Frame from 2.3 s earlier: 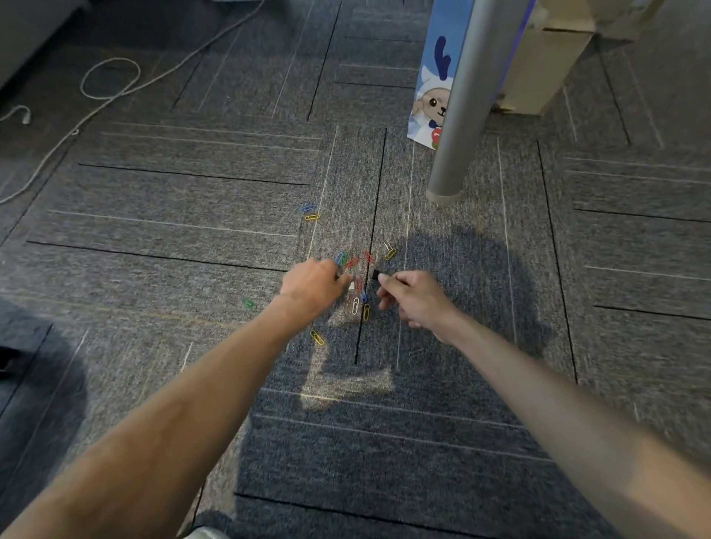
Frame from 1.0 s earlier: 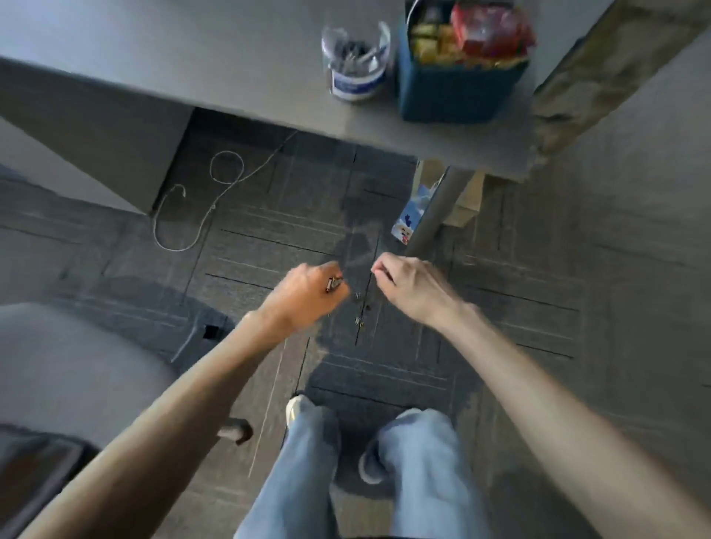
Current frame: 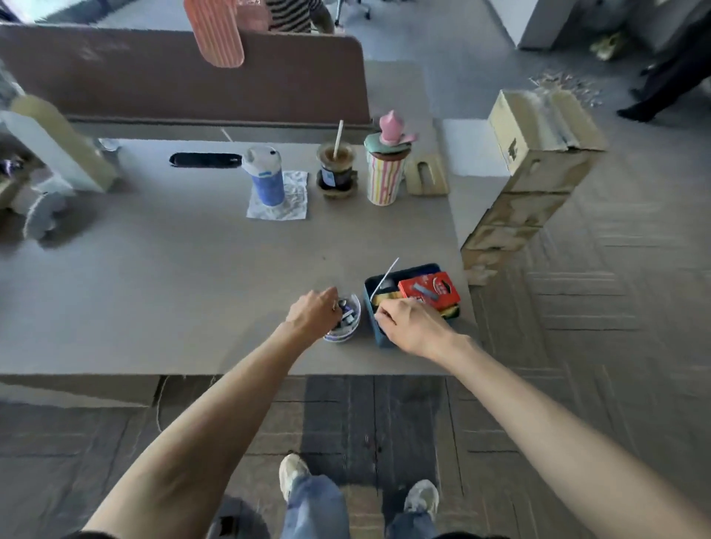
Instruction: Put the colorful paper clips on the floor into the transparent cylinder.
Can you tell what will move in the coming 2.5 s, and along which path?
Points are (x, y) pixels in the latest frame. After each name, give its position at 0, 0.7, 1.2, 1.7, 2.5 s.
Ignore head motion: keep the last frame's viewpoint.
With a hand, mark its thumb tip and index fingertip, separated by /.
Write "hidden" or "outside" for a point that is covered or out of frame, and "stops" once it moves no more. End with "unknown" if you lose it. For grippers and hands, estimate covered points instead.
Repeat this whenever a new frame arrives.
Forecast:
left hand: (334, 306)/(329, 301) (338, 304)/(340, 289) (288, 316)/(290, 300) (269, 325)/(273, 314) (312, 341)/(317, 327)
right hand: (379, 310)/(389, 324) (382, 290)/(387, 301) (330, 293)/(337, 295) (326, 306)/(326, 301) (377, 312)/(364, 308)

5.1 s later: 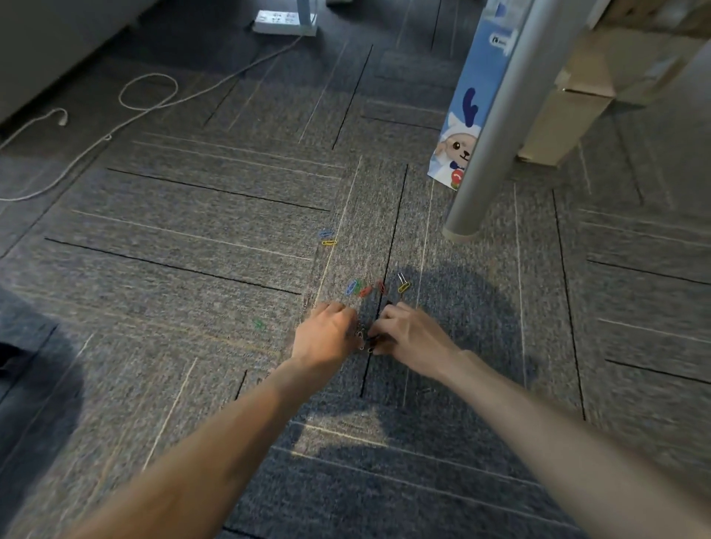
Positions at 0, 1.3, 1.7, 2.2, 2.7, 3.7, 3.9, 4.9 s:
left hand: (364, 336)/(354, 320) (363, 325)/(358, 325) (324, 292)/(332, 285) (263, 301)/(255, 313) (255, 315)/(250, 313) (264, 325)/(253, 327) (257, 308)/(261, 318) (319, 321)/(324, 342)
right hand: (372, 347)/(371, 334) (424, 300)/(437, 320) (399, 291)/(406, 305) (361, 333)/(367, 330) (363, 330)/(369, 332) (363, 330)/(377, 340) (370, 312)/(377, 318) (386, 318)/(400, 338)

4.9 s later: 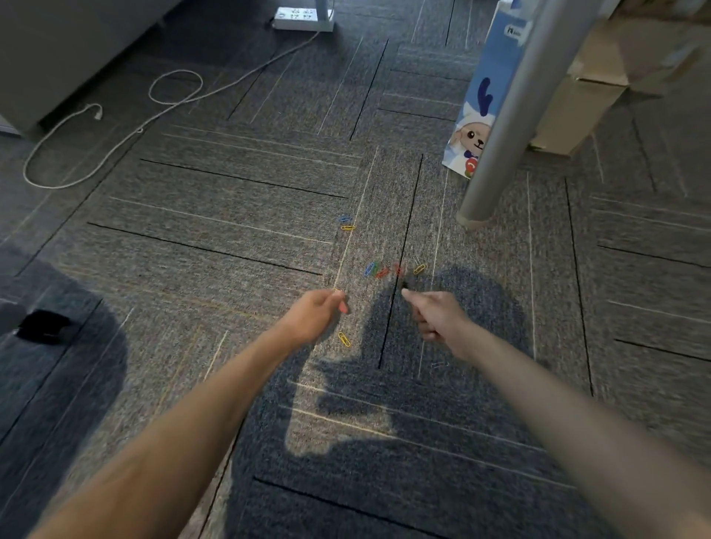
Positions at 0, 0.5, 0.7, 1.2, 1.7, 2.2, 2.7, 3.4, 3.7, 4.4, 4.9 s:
yellow paper clip: (344, 339) (343, 340) (343, 341) (334, 318) (324, 291) hidden hidden (319, 279) hidden hidden hidden
yellow paper clip: (338, 293) (338, 293) (338, 293) (338, 293) (338, 292) (338, 292) (338, 291) (321, 275) hidden hidden hidden
left hand: (341, 296)/(345, 317) (350, 337)/(344, 324) (347, 336)/(345, 325) (352, 340)/(339, 340) (337, 266)/(328, 290) (339, 283)/(349, 300) (339, 291)/(337, 287) (328, 251)/(332, 268) (323, 258)/(324, 279) (323, 276)/(323, 276) (313, 259)/(303, 270)
right hand: (403, 295)/(417, 312) (439, 359)/(440, 351) (447, 366)/(447, 362) (441, 324)/(452, 327) (425, 293)/(437, 301) (409, 283)/(418, 295) (395, 284)/(407, 284) (405, 267)/(404, 275) (393, 264)/(398, 280) (384, 270)/(385, 264) (377, 275)/(384, 278)

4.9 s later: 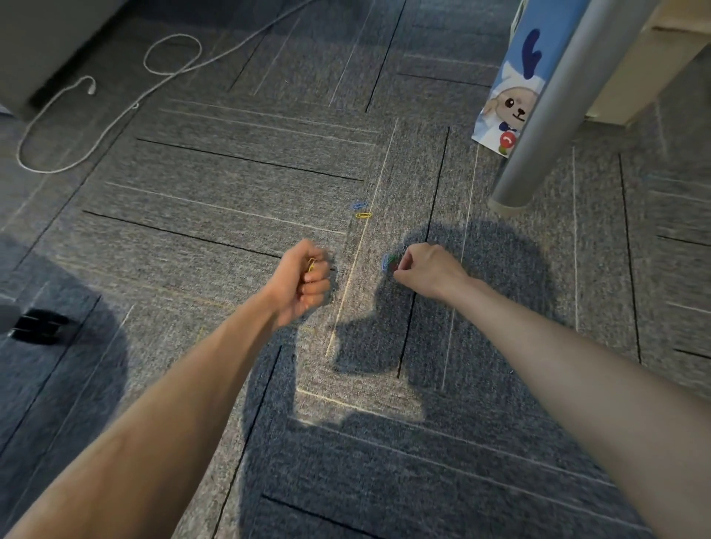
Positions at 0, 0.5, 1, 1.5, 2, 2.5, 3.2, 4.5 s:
left hand: (324, 255)/(312, 269) (304, 247)/(312, 270) (336, 285)/(319, 291) (350, 280)/(338, 297) (386, 257)/(396, 275) (384, 242)/(391, 252) (387, 260)/(378, 256) (387, 238)/(392, 261)
right hand: (397, 271)/(404, 274) (427, 251)/(430, 260) (462, 247)/(461, 274) (481, 246)/(477, 262) (467, 252)/(452, 272) (476, 218)/(477, 232) (442, 261)/(449, 242) (466, 235)/(451, 254)

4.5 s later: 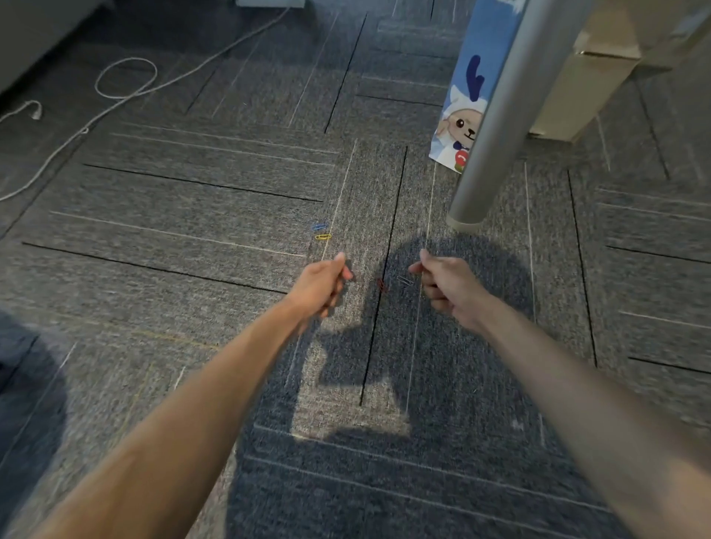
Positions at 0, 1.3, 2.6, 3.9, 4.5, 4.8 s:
left hand: (344, 260)/(350, 285) (362, 267)/(357, 267) (343, 264)/(342, 286) (328, 261)/(328, 270) (359, 272)/(346, 285) (369, 287)/(351, 279)
right hand: (423, 255)/(409, 274) (405, 278)/(411, 278) (386, 260)/(390, 284) (382, 266)/(392, 278) (392, 263)/(402, 278) (433, 270)/(436, 273)

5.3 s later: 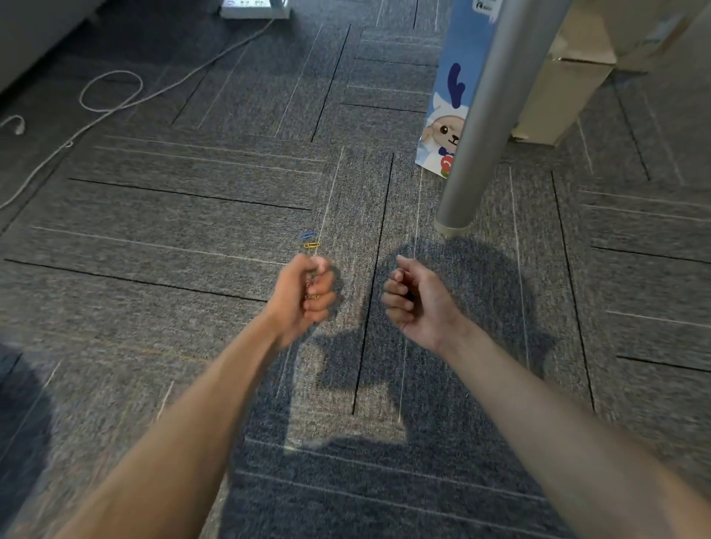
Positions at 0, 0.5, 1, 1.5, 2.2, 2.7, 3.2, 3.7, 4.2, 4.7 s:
yellow paper clip: (311, 244) (311, 244) (329, 243) (352, 242) hidden hidden hidden hidden hidden hidden
left hand: (324, 263)/(323, 280) (263, 262)/(265, 297) (301, 272)/(286, 270) (316, 267)/(306, 280) (291, 240)/(304, 251) (312, 229)/(299, 225) (317, 228)/(310, 240) (273, 264)/(258, 278) unknown
right hand: (395, 262)/(402, 280) (325, 234)/(332, 249) (310, 247)/(320, 248) (349, 231)/(359, 246) (365, 244)/(376, 262) (383, 271)/(408, 292) (391, 264)/(406, 290) (416, 233)/(475, 287) unknown

